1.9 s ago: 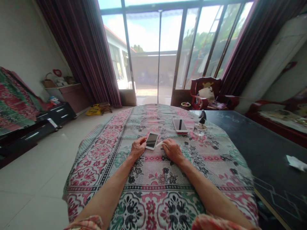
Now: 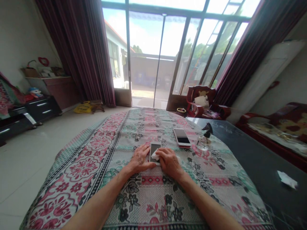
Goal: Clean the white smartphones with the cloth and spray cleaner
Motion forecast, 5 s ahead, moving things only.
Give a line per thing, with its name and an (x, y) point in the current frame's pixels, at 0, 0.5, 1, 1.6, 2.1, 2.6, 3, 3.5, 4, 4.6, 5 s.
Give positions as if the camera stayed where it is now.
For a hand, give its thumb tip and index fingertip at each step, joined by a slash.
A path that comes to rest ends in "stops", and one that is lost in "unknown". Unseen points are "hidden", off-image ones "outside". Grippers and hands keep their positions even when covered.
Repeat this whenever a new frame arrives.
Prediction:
small white wiping cloth: (155, 155) (156, 149) (156, 152) (153, 148) (151, 146) (151, 152) (151, 143) (151, 142) (152, 150) (151, 143) (152, 153)
right hand: (160, 157)/(155, 155) (158, 150)/(156, 150) (157, 154)/(156, 154) (155, 148)/(154, 149) (153, 145)/(152, 148) (154, 152)/(153, 154) (154, 142)/(153, 144) (153, 142)/(152, 145) (155, 149)/(154, 152) (153, 142)/(153, 145) (155, 153)/(154, 156)

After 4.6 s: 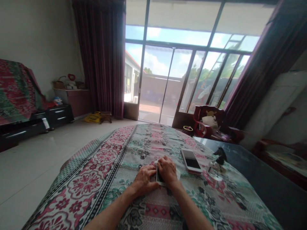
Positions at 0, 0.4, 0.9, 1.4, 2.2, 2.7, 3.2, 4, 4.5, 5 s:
small white wiping cloth: (157, 163) (158, 175) (162, 167) (162, 169) (163, 167) (165, 162) (165, 164) (165, 179) (166, 167) (165, 180)
left hand: (160, 187)/(161, 176) (158, 186)/(158, 178) (160, 186)/(161, 177) (160, 186)/(160, 175) (160, 185)/(161, 172) (159, 181)/(161, 170) (158, 181)/(161, 170) (158, 182)/(161, 170) (158, 182)/(160, 170) (155, 181)/(160, 172)
right hand: (159, 162)/(159, 165) (161, 175)/(160, 179) (163, 167)/(162, 170) (163, 169)/(162, 171) (166, 168)/(163, 167) (169, 162)/(165, 161) (168, 164)/(165, 163) (169, 180)/(165, 179) (169, 168)/(165, 167) (170, 183)/(166, 181)

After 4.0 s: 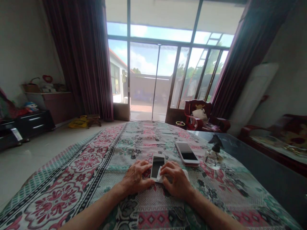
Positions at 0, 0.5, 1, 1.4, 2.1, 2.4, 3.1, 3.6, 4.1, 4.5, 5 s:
small white wiping cloth: (160, 177) (160, 164) (160, 178) (159, 183) (158, 170) (155, 182) (157, 165) (151, 181) (154, 166) (154, 167) (151, 177)
left hand: (152, 182)/(155, 167) (152, 182)/(154, 168) (149, 182)/(154, 170) (149, 181)/(154, 169) (150, 181)/(153, 168) (151, 182)/(155, 170) (150, 180)/(154, 169) (147, 179)/(154, 171) (150, 180)/(154, 171) (150, 180)/(154, 172) (147, 179)/(153, 172)
right hand: (165, 177)/(160, 177) (164, 164)/(160, 164) (166, 181)/(161, 179) (164, 183)/(160, 183) (162, 171)/(159, 172) (160, 182)/(156, 183) (160, 167)/(156, 167) (156, 181)/(150, 183) (158, 166)/(154, 166) (158, 167)/(155, 168) (157, 177)/(152, 178)

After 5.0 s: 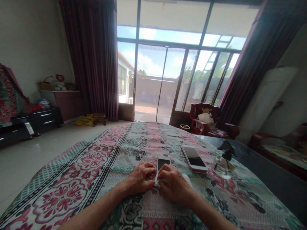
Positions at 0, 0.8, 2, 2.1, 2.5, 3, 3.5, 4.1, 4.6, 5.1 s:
white smartphone: (163, 171) (162, 173) (165, 171) (165, 172) (162, 174) (161, 177) (162, 175) (162, 175) (164, 174) (165, 172)
small white wiping cloth: (157, 181) (158, 167) (164, 160) (164, 160) (166, 161) (157, 167) (157, 159) (160, 162) (165, 162) (168, 162)
left hand: (152, 183)/(158, 176) (157, 185)/(158, 172) (159, 187)/(159, 170) (158, 186)/(160, 170) (152, 187)/(160, 171) (156, 185)/(159, 175) (156, 185)/(159, 173) (157, 185)/(158, 175) (157, 186)/(160, 175) (160, 185)/(160, 174)
right hand: (163, 182)/(158, 182) (162, 169)/(161, 172) (168, 160)/(165, 159) (168, 161)/(165, 159) (169, 163)/(167, 162) (161, 167)/(157, 170) (160, 159)/(157, 160) (163, 162)/(160, 160) (170, 163)/(166, 161) (172, 162)/(168, 161)

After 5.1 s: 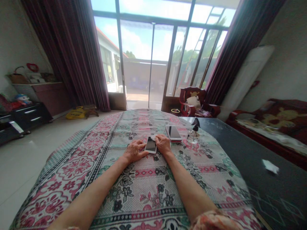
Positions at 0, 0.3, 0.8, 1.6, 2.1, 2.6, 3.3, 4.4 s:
small white wiping cloth: (154, 138) (154, 138) (154, 137) (154, 141) (154, 144) (154, 140) (148, 136) (153, 136)
right hand: (157, 138)/(154, 137) (157, 138)/(154, 138) (157, 137)/(154, 137) (157, 140)/(155, 140) (158, 144)/(155, 144) (157, 139)/(155, 139) (148, 135)/(148, 137) (154, 134)/(153, 135)

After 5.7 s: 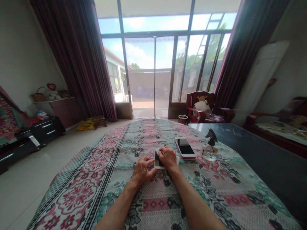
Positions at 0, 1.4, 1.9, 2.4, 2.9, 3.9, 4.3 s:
small white wiping cloth: (158, 152) (159, 154) (153, 157) (161, 154) (154, 157) (158, 155) (159, 155)
left hand: (156, 169)/(157, 161) (156, 169)/(157, 163) (157, 169)/(157, 165) (155, 168)/(157, 164) (156, 169)/(157, 167) (156, 169)/(157, 166) (156, 169)/(156, 169)
right hand: (160, 151)/(159, 152) (162, 154)/(161, 152) (157, 157)/(156, 160) (163, 154)/(163, 156) (157, 156)/(157, 159) (160, 155)/(160, 157) (161, 155)/(162, 158)

